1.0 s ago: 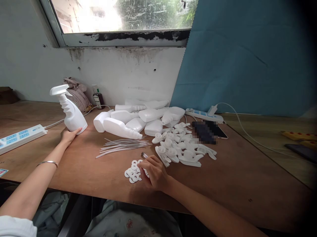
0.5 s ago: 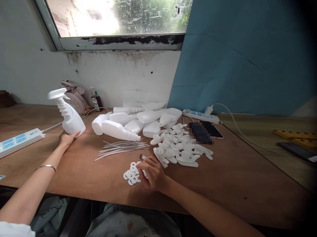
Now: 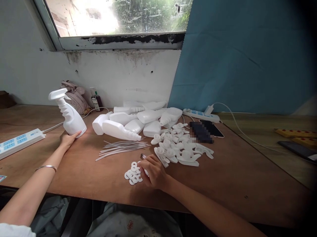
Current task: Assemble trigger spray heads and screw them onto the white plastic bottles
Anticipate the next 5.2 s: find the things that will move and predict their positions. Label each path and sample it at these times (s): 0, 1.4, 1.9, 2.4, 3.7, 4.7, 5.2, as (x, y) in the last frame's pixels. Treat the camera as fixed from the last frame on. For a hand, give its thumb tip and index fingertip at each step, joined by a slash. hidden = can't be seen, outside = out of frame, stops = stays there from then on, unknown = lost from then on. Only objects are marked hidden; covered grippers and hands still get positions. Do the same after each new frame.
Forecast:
white plastic bottle: (73, 122) (125, 137) (117, 140) (99, 125) (69, 150) (71, 156) (71, 156)
white trigger spray head: (59, 95) (173, 132) (166, 145) (172, 147) (145, 191) (145, 185) (145, 184)
thin translucent dip tube: hidden hidden hidden (141, 121) (96, 181) (104, 170) (103, 166)
left hand: (82, 131)/(73, 130) (118, 149)/(108, 133) unknown
right hand: (142, 168)/(138, 168) (164, 131)/(165, 132) (155, 149)/(159, 143) (167, 141)/(169, 142) (139, 190)/(139, 191) (140, 182)/(138, 181) (141, 181)/(139, 180)

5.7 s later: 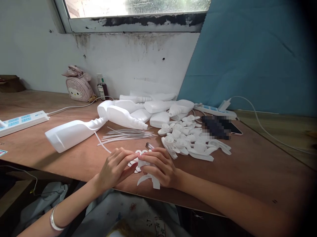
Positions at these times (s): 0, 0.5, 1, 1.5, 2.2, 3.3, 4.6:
thin translucent dip tube: (108, 151) (108, 152) (110, 153) (105, 153) (104, 152) (104, 152) (100, 152)
left hand: (135, 163)/(140, 156) (133, 163)/(136, 163) (134, 168)/(130, 175) (134, 163)/(134, 164) (135, 163)/(134, 162) (130, 163)/(137, 166) (132, 163)/(133, 160)
right hand: (146, 170)/(142, 169) (145, 174)/(138, 161) (141, 182)/(135, 165) (142, 174)/(136, 161) (142, 174)/(138, 158) (142, 172)/(137, 162) (141, 178)/(137, 160)

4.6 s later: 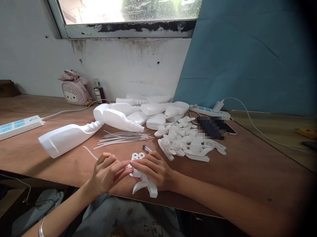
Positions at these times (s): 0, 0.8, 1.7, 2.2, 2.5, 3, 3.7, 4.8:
white trigger spray head: (146, 182) (145, 180) (143, 177) (143, 178) (145, 187) (145, 194) (145, 187) (157, 190)
thin translucent dip tube: (95, 157) (95, 160) (98, 160) (99, 160) (94, 163) (84, 167) (82, 171) (25, 185)
left hand: (128, 166)/(128, 163) (128, 165)/(132, 154) (129, 167)/(136, 153) (129, 168)/(138, 157) (124, 171)/(142, 167) (121, 173)/(138, 166) (124, 166)/(125, 171) (92, 162)/(99, 159)
right hand: (137, 181)/(132, 163) (136, 179)/(132, 157) (138, 178)/(130, 158) (141, 178)/(131, 162) (139, 192)/(131, 176) (135, 186)/(130, 183) (136, 179)/(131, 176) (149, 179)/(145, 175)

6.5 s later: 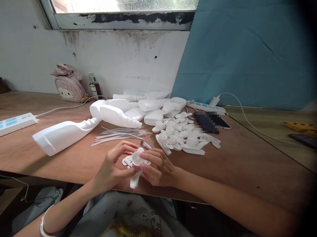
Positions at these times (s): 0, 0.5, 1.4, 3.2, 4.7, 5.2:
white trigger spray head: (137, 169) (127, 163) (133, 173) (133, 168) stops
clear-handled screwdriver: (148, 147) (145, 145) (154, 185) (156, 176) (152, 146) (151, 151)
white ring gasket: (138, 158) (126, 155) (133, 164) (134, 160) stops
left hand: (139, 165)/(138, 157) (130, 161)/(123, 155) (136, 170)/(133, 159) (135, 166)/(138, 154) (134, 163)/(139, 154) (135, 163)/(140, 153)
right hand: (144, 168)/(140, 168) (151, 152)/(145, 149) (150, 217)/(148, 216) (153, 182)/(161, 179) (153, 148)/(154, 145) (153, 153)/(154, 150)

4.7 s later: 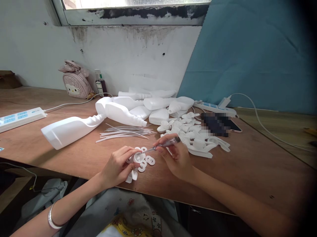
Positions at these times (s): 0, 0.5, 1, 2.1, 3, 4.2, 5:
left hand: (138, 162)/(143, 153) (138, 162)/(144, 153) (139, 162)/(144, 152) (140, 165)/(146, 155) (141, 166)/(145, 165) (139, 167)/(142, 161) (136, 163)/(137, 153)
right hand: (158, 148)/(160, 145) (159, 153)/(160, 150) (159, 145)/(161, 142) (161, 144)/(162, 141) (161, 141)/(160, 140) (161, 135)/(161, 136) (161, 138)/(160, 139)

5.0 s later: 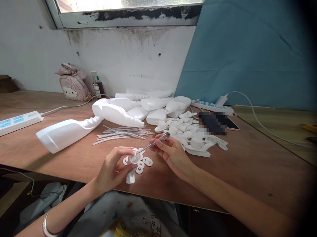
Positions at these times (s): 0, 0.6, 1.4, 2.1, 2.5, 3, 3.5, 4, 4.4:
white trigger spray head: (132, 169) (133, 166) (133, 166) (116, 158) (119, 156) (134, 146) (155, 141) (159, 146) (159, 146)
clear-handled screwdriver: (154, 144) (158, 140) (159, 139) (157, 143) (155, 147) (142, 186) (142, 190) (141, 178) (139, 169)
white ring gasket: (135, 156) (136, 146) (139, 144) (141, 150) (141, 151) hidden hidden hidden hidden
left hand: (132, 165)/(134, 155) (133, 162)/(134, 146) (133, 162)/(133, 148) (114, 148)/(112, 141) (118, 148)/(115, 141) (139, 143)/(135, 131) (160, 137)/(154, 132) (164, 137)/(157, 130) (135, 143)/(136, 143)
right hand: (157, 139)/(157, 139) (162, 137)/(163, 136) (163, 136)/(164, 135) (157, 141)/(159, 141) (156, 149)/(155, 145) (144, 196)/(143, 210) (146, 196)/(145, 209) (144, 186)/(141, 191) (142, 184)/(142, 185)

